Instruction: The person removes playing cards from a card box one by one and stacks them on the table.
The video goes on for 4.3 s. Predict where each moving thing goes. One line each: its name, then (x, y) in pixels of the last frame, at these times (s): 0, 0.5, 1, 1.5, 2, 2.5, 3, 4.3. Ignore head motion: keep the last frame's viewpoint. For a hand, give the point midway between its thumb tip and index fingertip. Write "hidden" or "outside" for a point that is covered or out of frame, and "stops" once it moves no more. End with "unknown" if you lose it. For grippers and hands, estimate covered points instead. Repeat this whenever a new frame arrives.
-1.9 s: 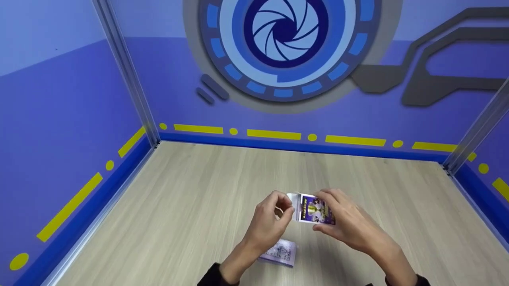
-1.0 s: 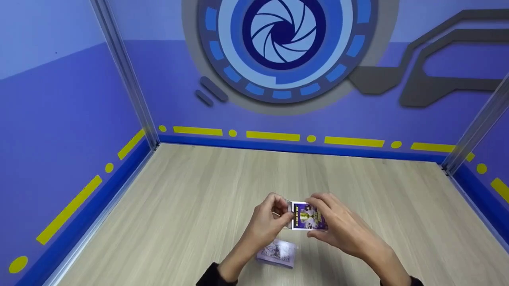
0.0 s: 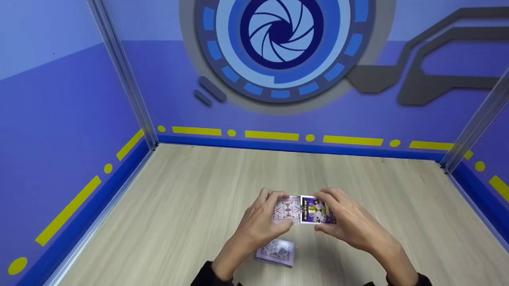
purple card box: (317, 210) (320, 209) (340, 198) (345, 197) (346, 197) (345, 197) (344, 197) (332, 206)
pink-backed playing card: (286, 209) (287, 209) (280, 216) (280, 242) (280, 250) (281, 253) (286, 253) (278, 252)
left hand: (291, 211) (292, 213) (282, 217) (281, 243) (279, 252) (280, 256) (287, 258) (296, 210)
right hand: (316, 215) (320, 213) (340, 202) (345, 201) (345, 202) (345, 202) (343, 203) (332, 211)

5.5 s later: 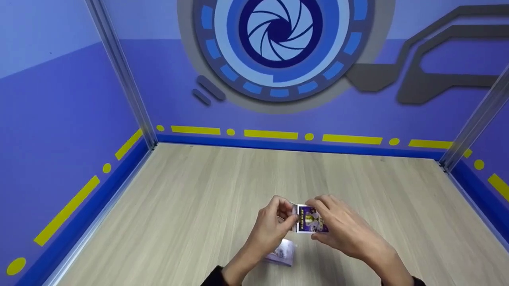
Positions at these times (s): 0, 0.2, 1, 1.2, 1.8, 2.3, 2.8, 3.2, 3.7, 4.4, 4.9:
purple card box: (313, 219) (314, 218) (323, 210) (322, 211) (333, 207) (346, 200) (351, 198) (350, 198) (349, 199) (349, 199) (354, 198)
pink-backed playing card: (295, 218) (294, 218) (292, 208) (291, 210) (286, 209) (281, 220) (281, 237) (280, 245) (282, 251) (287, 253) (287, 252)
left hand: (297, 216) (297, 214) (290, 207) (295, 214) (290, 212) (284, 221) (283, 241) (279, 248) (279, 251) (286, 258) (288, 258)
right hand: (311, 224) (312, 222) (321, 214) (320, 216) (332, 210) (346, 205) (351, 203) (350, 203) (349, 204) (348, 204) (353, 204)

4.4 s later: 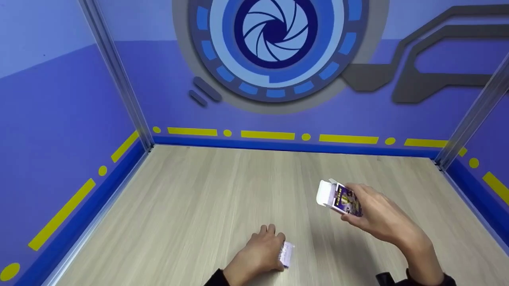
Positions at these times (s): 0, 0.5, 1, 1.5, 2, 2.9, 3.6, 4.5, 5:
purple card box: (345, 199) (350, 198) (351, 199) (338, 210) (326, 216) (328, 214) (329, 214) (347, 202) (351, 201)
pink-backed playing card: hidden hidden hidden hidden (306, 214) (303, 213) (300, 214) (276, 225) (278, 245)
left hand: (284, 259) (286, 259) (300, 219) (311, 212) (309, 214) (303, 205) (306, 218) (273, 227) (272, 243)
right hand: (345, 204) (350, 203) (350, 205) (336, 215) (325, 220) (325, 219) (326, 218) (347, 207) (351, 207)

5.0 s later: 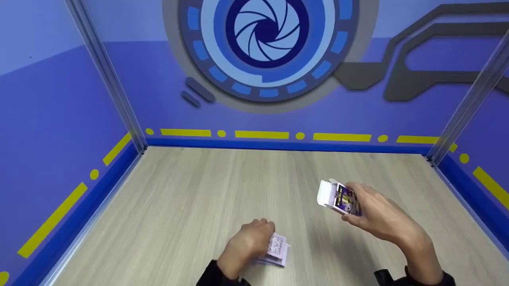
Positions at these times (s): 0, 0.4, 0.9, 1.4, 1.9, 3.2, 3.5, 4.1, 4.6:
purple card box: (345, 199) (345, 198) (344, 198) (344, 199) (343, 198) (312, 209) (310, 211) (308, 214) (313, 212)
pink-backed playing card: (274, 245) (276, 251) (280, 252) (284, 253) (282, 251) (273, 253) stops
left hand: (268, 243) (270, 246) (273, 254) (280, 257) (283, 254) (294, 207) (293, 210) (292, 213) (289, 207)
right hand: (345, 204) (346, 204) (345, 204) (345, 204) (344, 204) (310, 212) (307, 214) (305, 217) (309, 214)

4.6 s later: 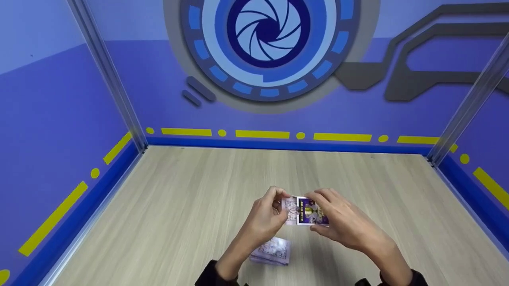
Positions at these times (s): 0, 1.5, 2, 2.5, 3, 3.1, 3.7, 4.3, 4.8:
purple card box: (313, 211) (335, 201) stops
pink-backed playing card: (289, 211) (278, 215) (280, 237) (277, 246) (278, 249) (278, 248) (284, 252) (285, 251) (275, 251)
left hand: (290, 207) (279, 216) (275, 238) (273, 241) (274, 243) (274, 243) (284, 256) (283, 255) (293, 225)
right hand: (310, 214) (334, 206) (337, 205) (336, 206) stops

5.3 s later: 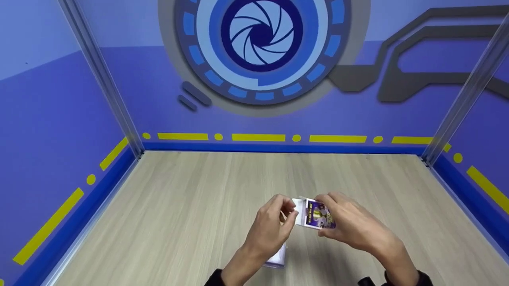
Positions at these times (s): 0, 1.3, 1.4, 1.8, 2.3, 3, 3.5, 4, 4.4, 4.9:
purple card box: (320, 214) (304, 220) (304, 220) (307, 217) (311, 215) (313, 214) (330, 203) (336, 199) stops
pink-backed playing card: hidden (286, 220) (285, 220) (284, 217) (283, 213) (283, 213) (274, 217) (275, 240) (274, 248) (275, 252)
left hand: (298, 213) (287, 217) (287, 217) (283, 213) (283, 208) (287, 216) (275, 219) (272, 245) (268, 247) (266, 250)
right hand: (319, 220) (302, 225) (302, 225) (305, 223) (307, 220) (311, 219) (330, 208) (336, 206) stops

